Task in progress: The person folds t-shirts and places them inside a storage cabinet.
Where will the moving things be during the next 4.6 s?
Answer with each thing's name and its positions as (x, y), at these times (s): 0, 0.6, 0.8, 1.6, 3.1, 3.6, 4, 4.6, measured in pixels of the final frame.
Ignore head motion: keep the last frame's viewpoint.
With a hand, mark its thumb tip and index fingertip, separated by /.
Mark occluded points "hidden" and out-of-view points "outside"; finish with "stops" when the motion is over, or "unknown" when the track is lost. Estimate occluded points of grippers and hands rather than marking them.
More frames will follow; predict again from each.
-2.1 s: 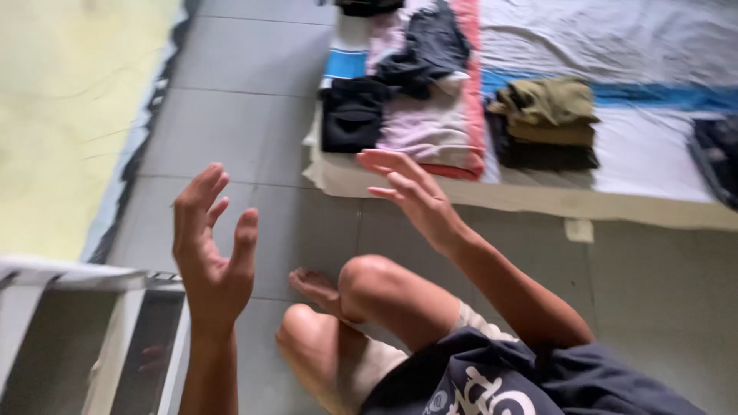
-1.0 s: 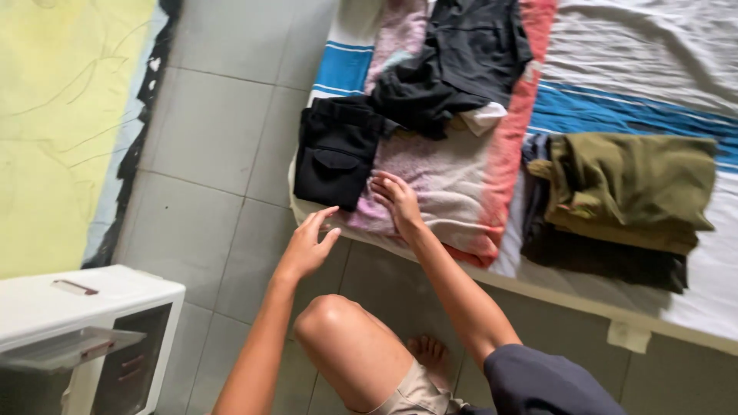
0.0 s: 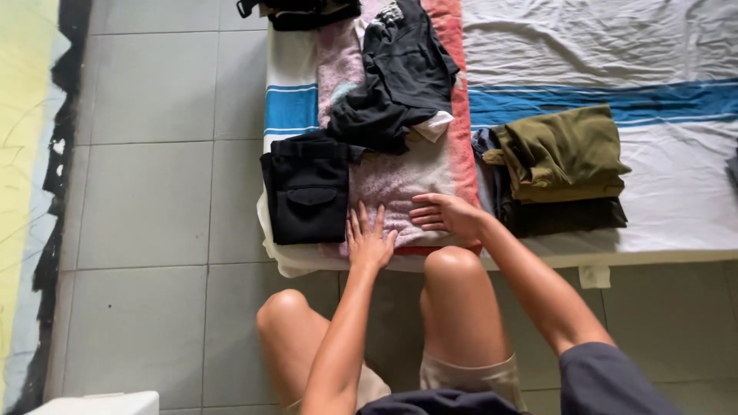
black t-shirt with white lettering: (398, 78) (398, 78) (398, 78) (398, 81) (497, 95) hidden hidden hidden
left hand: (396, 232)/(381, 203) (397, 236)/(381, 206) (398, 236)/(383, 207) (393, 233)/(375, 204) outside unknown
right hand: (428, 196)/(413, 201) (400, 202)/(410, 199) (403, 195)/(412, 195) (396, 115)/(396, 113) outside unknown

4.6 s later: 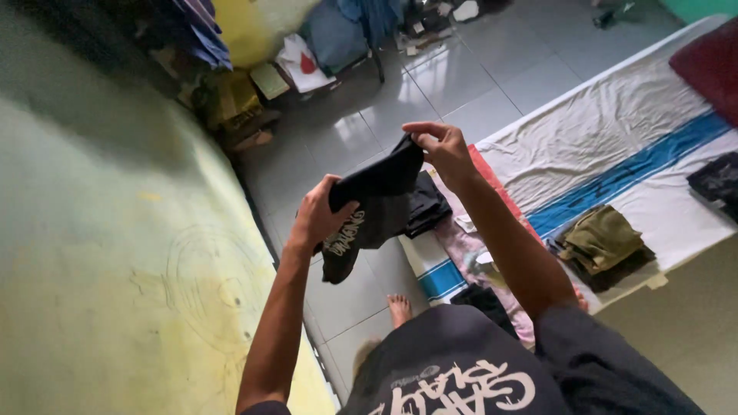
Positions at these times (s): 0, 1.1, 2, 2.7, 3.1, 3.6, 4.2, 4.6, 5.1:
black t-shirt with white lettering: (371, 207) outside outside outside outside (614, 122) (573, 151) (577, 153) (577, 147)
left hand: (351, 202)/(341, 181) outside outside outside outside (699, 116)/(698, 121) (650, 156)/(664, 158) (646, 138)/(664, 140) (623, 124)/(622, 123)
right hand: (418, 136)/(405, 128) outside outside outside (654, 21)/(665, 23) (621, 165)/(633, 171) (575, 192)/(580, 201) (564, 199)/(562, 205) (553, 164)/(546, 169)

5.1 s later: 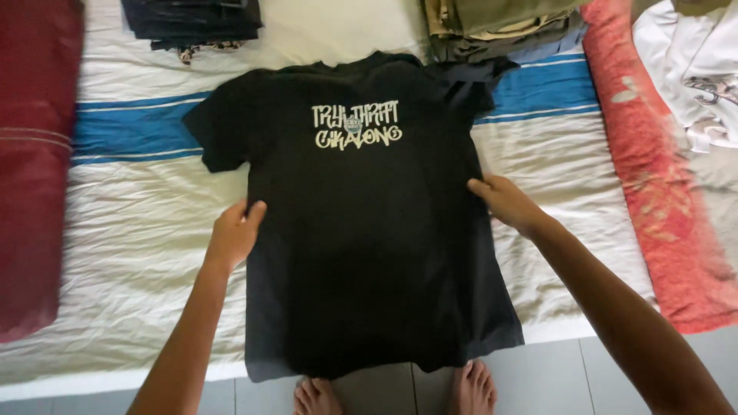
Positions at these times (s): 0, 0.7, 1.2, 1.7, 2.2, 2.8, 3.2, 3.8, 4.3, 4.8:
black t-shirt with white lettering: (369, 217) (369, 219) (372, 221) (366, 221) (376, 214) (368, 215) (372, 219) (364, 206) (387, 216) (372, 217)
left hand: (265, 208)/(256, 220) (274, 307)/(273, 289) (257, 368)/(255, 345) (214, 303)/(211, 305) (225, 147)/(229, 161) (193, 156)/(196, 165) (197, 151)/(194, 153) (206, 127)/(191, 127) (230, 268)/(223, 256) (263, 352)/(247, 352)
right hand: (470, 187)/(470, 191) (496, 280)/(493, 279) (508, 307)/(504, 287) (492, 301)/(500, 296) (327, 145)/(325, 131) (451, 87)/(446, 72) (493, 66)/(504, 75) (311, 99)/(318, 112) (298, 107)/(320, 110) (269, 77)/(274, 93)

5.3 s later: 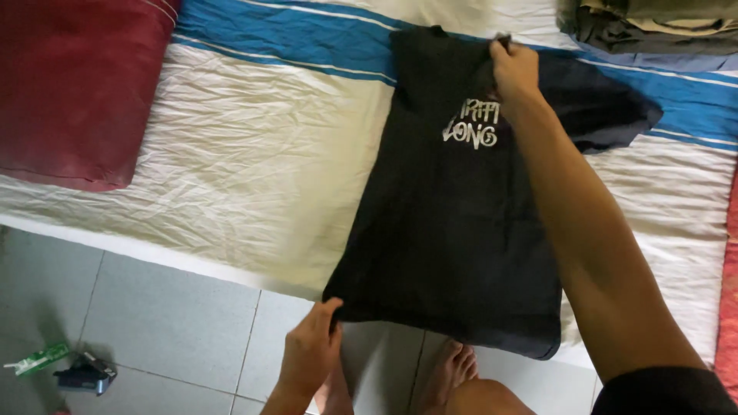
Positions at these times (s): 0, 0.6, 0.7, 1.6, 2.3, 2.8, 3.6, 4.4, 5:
left hand: (339, 323)/(337, 301) (360, 243)/(350, 237) (365, 243)/(347, 246) (348, 342)/(328, 321) (357, 252)/(366, 248) (404, 36)/(395, 17) (443, 85)/(447, 71) (419, 101)/(411, 83) (440, 81)/(454, 63)
right hand: (491, 44)/(487, 57) (461, 57)/(462, 47) (431, 51)/(430, 35) (484, 41)/(501, 50) (471, 115)/(488, 131) (495, 79)/(501, 102) (488, 93)/(517, 74) (467, 52)/(471, 51) (432, 127)/(442, 110)

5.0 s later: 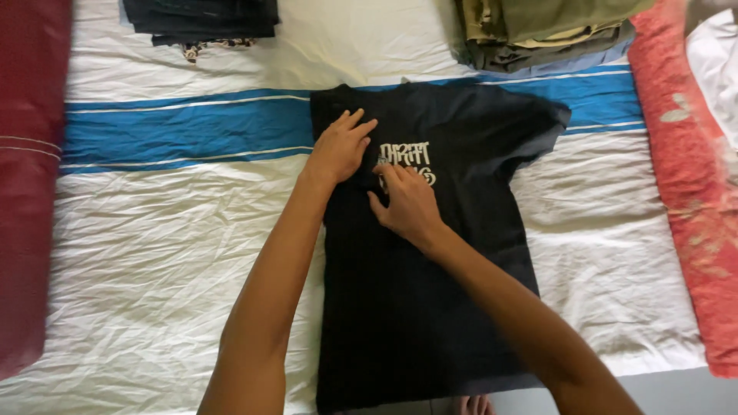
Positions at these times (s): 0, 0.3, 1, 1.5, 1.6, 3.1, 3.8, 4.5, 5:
black t-shirt with white lettering: (421, 240) (422, 239) (436, 228) (435, 236) (437, 237) (390, 242) (387, 238) (384, 223) (387, 234)
left hand: (366, 140)/(374, 121) (372, 148)/(375, 115) (529, 189)/(552, 130) (502, 142)/(504, 127) (477, 127)/(479, 120) (325, 86)/(321, 90) (328, 114)/(315, 118) (321, 105)/(308, 107) (327, 140)/(298, 120)
right hand: (370, 195)/(376, 177) (382, 207)/(385, 204) (538, 139)/(550, 143) (516, 110)/(520, 107) (498, 109)/(501, 103) outside/(447, 385) (467, 115)/(454, 113) (430, 82)/(434, 77) (358, 191)/(357, 173)

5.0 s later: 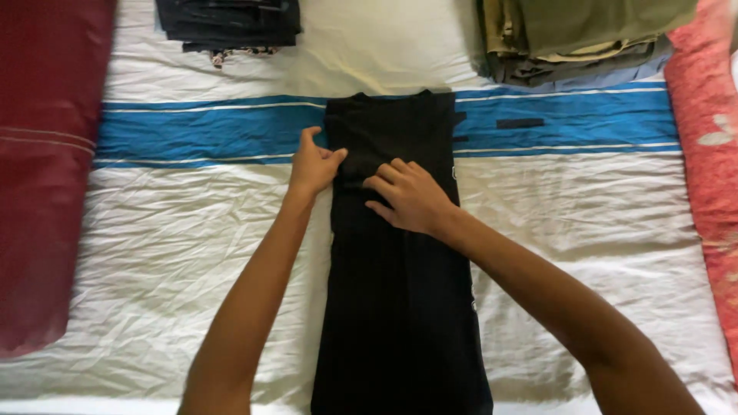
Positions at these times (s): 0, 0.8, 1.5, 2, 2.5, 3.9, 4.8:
black t-shirt with white lettering: (398, 248) (400, 258) (399, 253) (398, 257) (398, 252) (389, 177) (399, 282)
left hand: (345, 151)/(318, 130) (353, 140)/(339, 119) (408, 193)/(403, 168) (405, 214)/(399, 205) (413, 202)/(403, 200) unknown
right hand: (371, 203)/(370, 186) (393, 183)/(394, 147) (422, 147)/(431, 138) (432, 120)/(442, 118) (404, 120)/(408, 113) (455, 19)/(469, 5) (484, 357)/(462, 342)

